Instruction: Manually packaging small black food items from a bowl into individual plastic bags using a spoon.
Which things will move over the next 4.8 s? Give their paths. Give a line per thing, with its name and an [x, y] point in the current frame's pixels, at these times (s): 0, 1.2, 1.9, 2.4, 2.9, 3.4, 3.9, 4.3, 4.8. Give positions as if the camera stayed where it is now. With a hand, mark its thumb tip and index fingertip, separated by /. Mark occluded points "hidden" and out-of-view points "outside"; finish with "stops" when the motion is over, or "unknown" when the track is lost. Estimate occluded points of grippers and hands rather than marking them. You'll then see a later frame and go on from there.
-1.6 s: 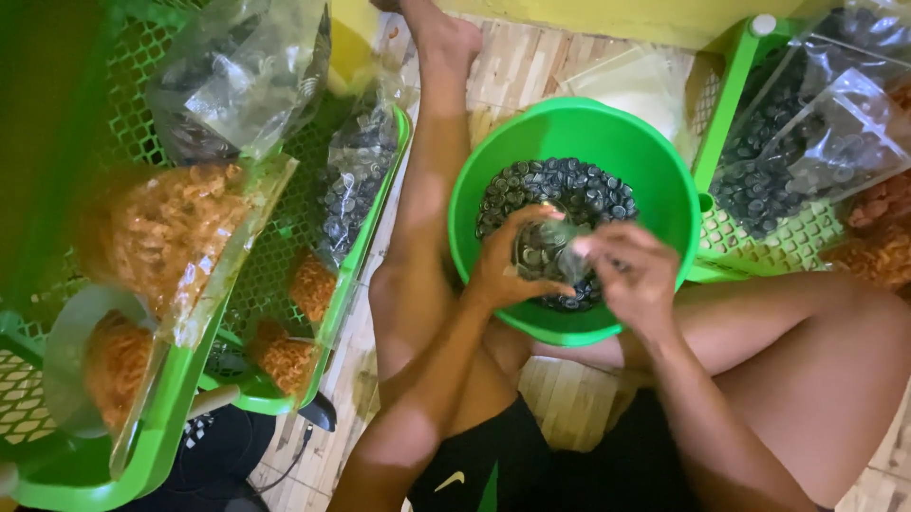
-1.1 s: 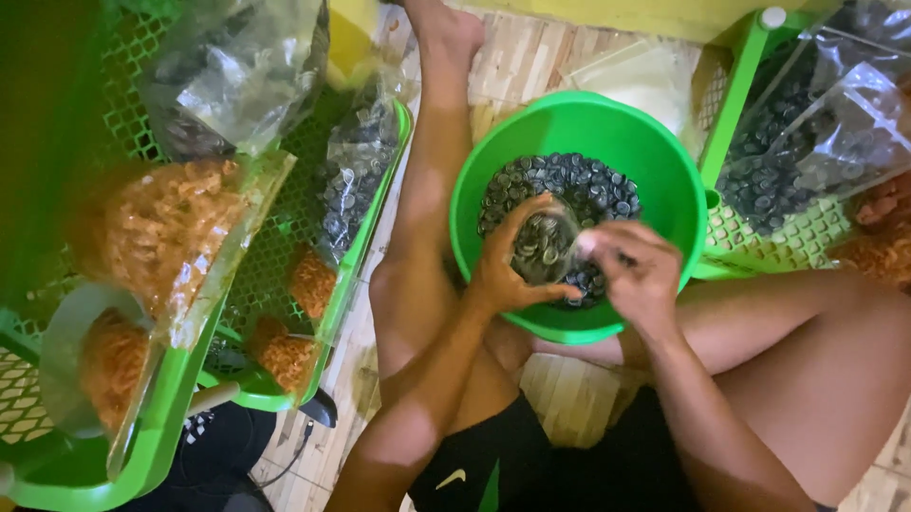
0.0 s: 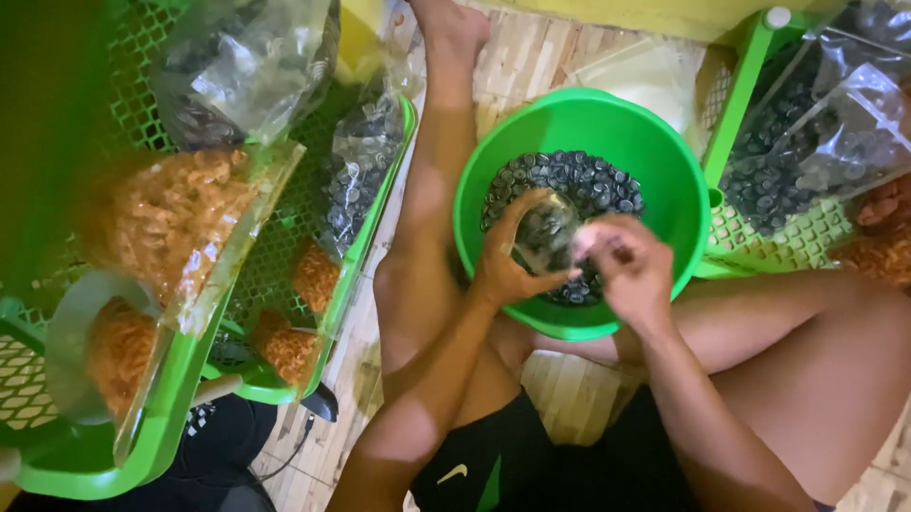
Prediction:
clear zip pouch of black snacks: [547, 238] [517, 230] [534, 228] [518, 228] [506, 227] [505, 224] [514, 228] [529, 215] [568, 224]
metal spoon: hidden [576, 228] [583, 238] [583, 238] [579, 233] [582, 237] [586, 242] [641, 222] [635, 176]
left hand: [577, 279]/[542, 191] [544, 242]/[510, 178] [557, 248]/[530, 186] [545, 244]/[513, 179] [538, 236]/[494, 181] [538, 236]/[492, 181] [545, 240]/[502, 181] [561, 233]/[514, 177] [599, 251]/[560, 188]
right hand: [586, 241]/[585, 236] [593, 291]/[598, 287] [734, 490]/[731, 453] [547, 300]/[534, 301] [600, 249]/[606, 256] [635, 209]/[644, 221] [602, 251]/[581, 237] [676, 207]/[676, 209] [673, 164]/[690, 170]

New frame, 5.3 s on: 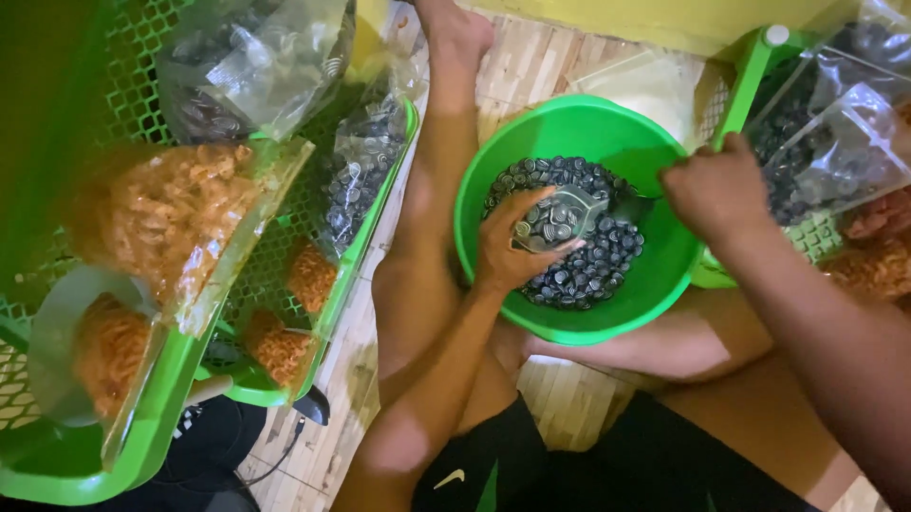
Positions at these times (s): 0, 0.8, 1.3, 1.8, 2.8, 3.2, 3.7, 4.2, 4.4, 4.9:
clear zip pouch of black snacks: [555, 222] [523, 204] [553, 220] [543, 222] [528, 206] [552, 218] [547, 218] [533, 209] [536, 209] [556, 216]
metal spoon: [649, 201] [611, 245] [622, 166] [631, 202] [639, 229] [617, 171] [631, 217] [587, 270] [607, 262] [622, 175]
left hand: [579, 243]/[550, 189] [554, 226]/[512, 166] [579, 253]/[539, 184] [570, 251]/[537, 188] [563, 234]/[518, 176] [580, 253]/[537, 185] [576, 245]/[540, 186] [560, 233]/[520, 173] [563, 231]/[525, 171] [577, 253]/[540, 188]
right hand: [690, 201]/[690, 198] [637, 234]/[628, 226] [661, 145]/[684, 168] [664, 193]/[665, 198] [669, 215]/[667, 215] [670, 147]/[674, 164] [675, 202]/[677, 213] [603, 260]/[597, 257] [633, 247]/[620, 239] [666, 173]/[663, 169]

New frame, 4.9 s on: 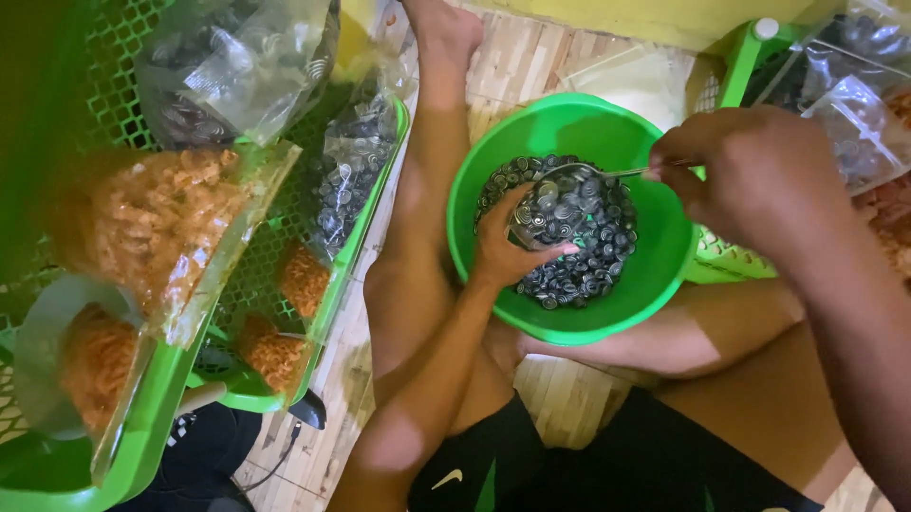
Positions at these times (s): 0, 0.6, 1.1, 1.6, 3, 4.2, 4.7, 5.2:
clear zip pouch of black snacks: [549, 215] [532, 215] [524, 209] [528, 207] [527, 214] [566, 285] stops
metal spoon: [615, 174] [621, 216] [581, 262] [648, 206] [594, 248] [645, 260] stops
left hand: [571, 251]/[533, 187] [559, 240]/[524, 181] [557, 230]/[514, 173] [560, 235]/[522, 181] [556, 241]/[517, 177] [574, 265]/[562, 221] [551, 253]/[557, 242] [566, 251]/[557, 249]
right hand: [658, 170]/[656, 166] [655, 211]/[655, 219] [592, 263]/[585, 256] [689, 194]/[677, 200] [634, 257]/[631, 266] [556, 299]/[567, 246] [566, 273]/[572, 234] [570, 264]/[572, 240]

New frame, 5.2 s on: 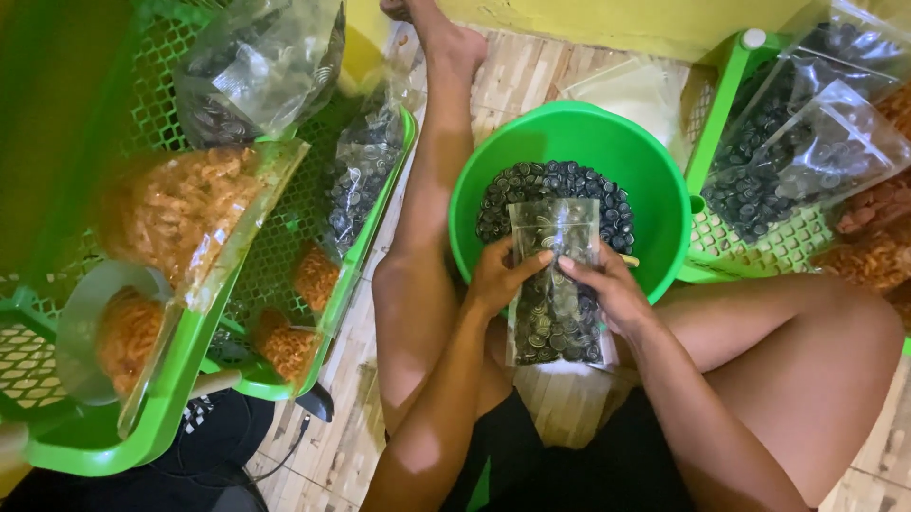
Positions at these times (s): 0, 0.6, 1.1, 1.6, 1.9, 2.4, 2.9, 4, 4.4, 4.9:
clear zip pouch of black snacks: [557, 284] [558, 282] [559, 278] [560, 285] [559, 286] [562, 284] [560, 284] [575, 249] [563, 257] [571, 274]
left hand: [554, 252]/[548, 251] [537, 237]/[541, 233] [536, 242]/[538, 233] [530, 236]/[536, 245] [520, 235]/[526, 261] [518, 223]/[529, 265] [515, 221]/[520, 265] [520, 241]/[546, 223] [512, 246]/[541, 222] [571, 261]/[559, 244]
right hand: [560, 265]/[563, 243] [558, 259]/[561, 241] [562, 254]/[565, 241] [562, 258]/[563, 244] [561, 257]/[562, 241] [563, 250]/[566, 240] [561, 254]/[564, 242] [559, 289]/[593, 225] [579, 264]/[590, 221] [587, 259]/[596, 247]

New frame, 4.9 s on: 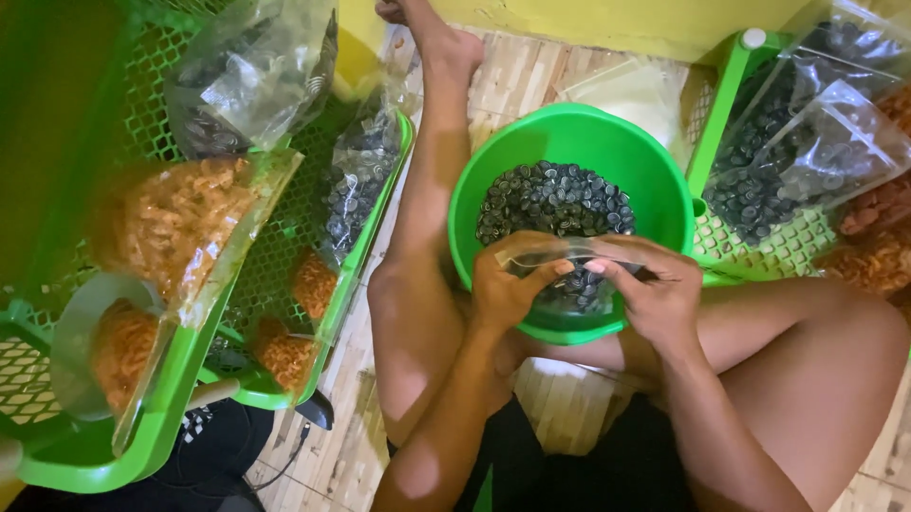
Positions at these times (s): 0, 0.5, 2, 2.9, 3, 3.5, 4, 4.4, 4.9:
left hand: [572, 265]/[560, 248] [566, 268]/[558, 256] [566, 271]/[560, 269] [565, 272]/[561, 272] [565, 271]/[562, 271] [561, 267]/[559, 260] [560, 271]/[558, 270] [547, 260]/[547, 258] [563, 274]/[559, 269]
right hand: [589, 263]/[597, 251] [598, 270]/[603, 264] [579, 278]/[586, 270] [581, 279]/[586, 277] [580, 278]/[585, 276] [574, 281]/[581, 273] [572, 284]/[579, 278] [579, 271]/[588, 266] [580, 275]/[587, 272]

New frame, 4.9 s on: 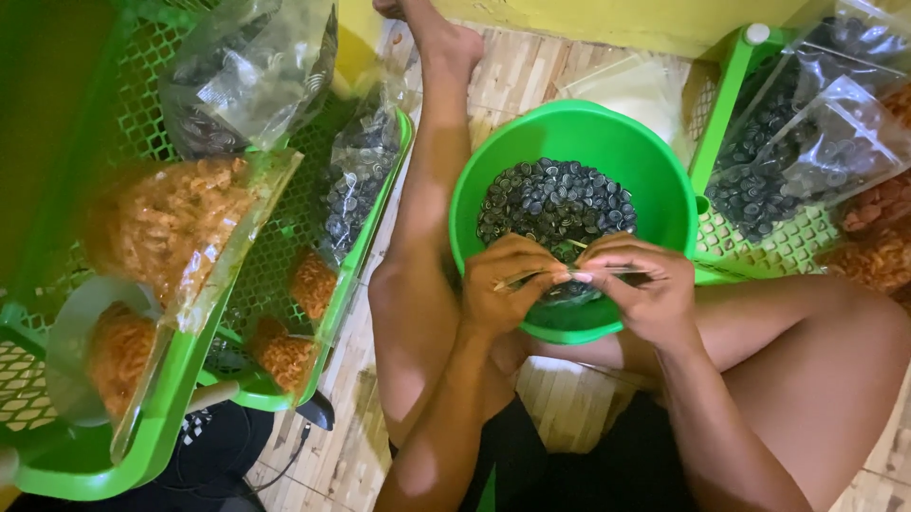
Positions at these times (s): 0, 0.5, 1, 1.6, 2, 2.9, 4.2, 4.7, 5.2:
clear zip pouch of black snacks: [569, 284] [571, 282] [570, 279] [575, 279] [575, 270] [558, 288] [551, 242] [554, 254] [550, 261]
left hand: [565, 273]/[562, 268] [561, 272]/[553, 261] [538, 263]/[536, 259] [540, 263]/[534, 262] [536, 261]/[536, 261] [549, 272]/[547, 268] [516, 215]/[510, 204] [577, 240]/[548, 241] [567, 248]/[557, 268]
right hand: [582, 274]/[590, 271] [593, 270]/[598, 266] [605, 267]/[609, 264] [620, 263]/[630, 261] [632, 251]/[634, 256] [553, 287]/[561, 274] [559, 280]/[566, 254] [568, 256]/[584, 231] [591, 257]/[594, 234]

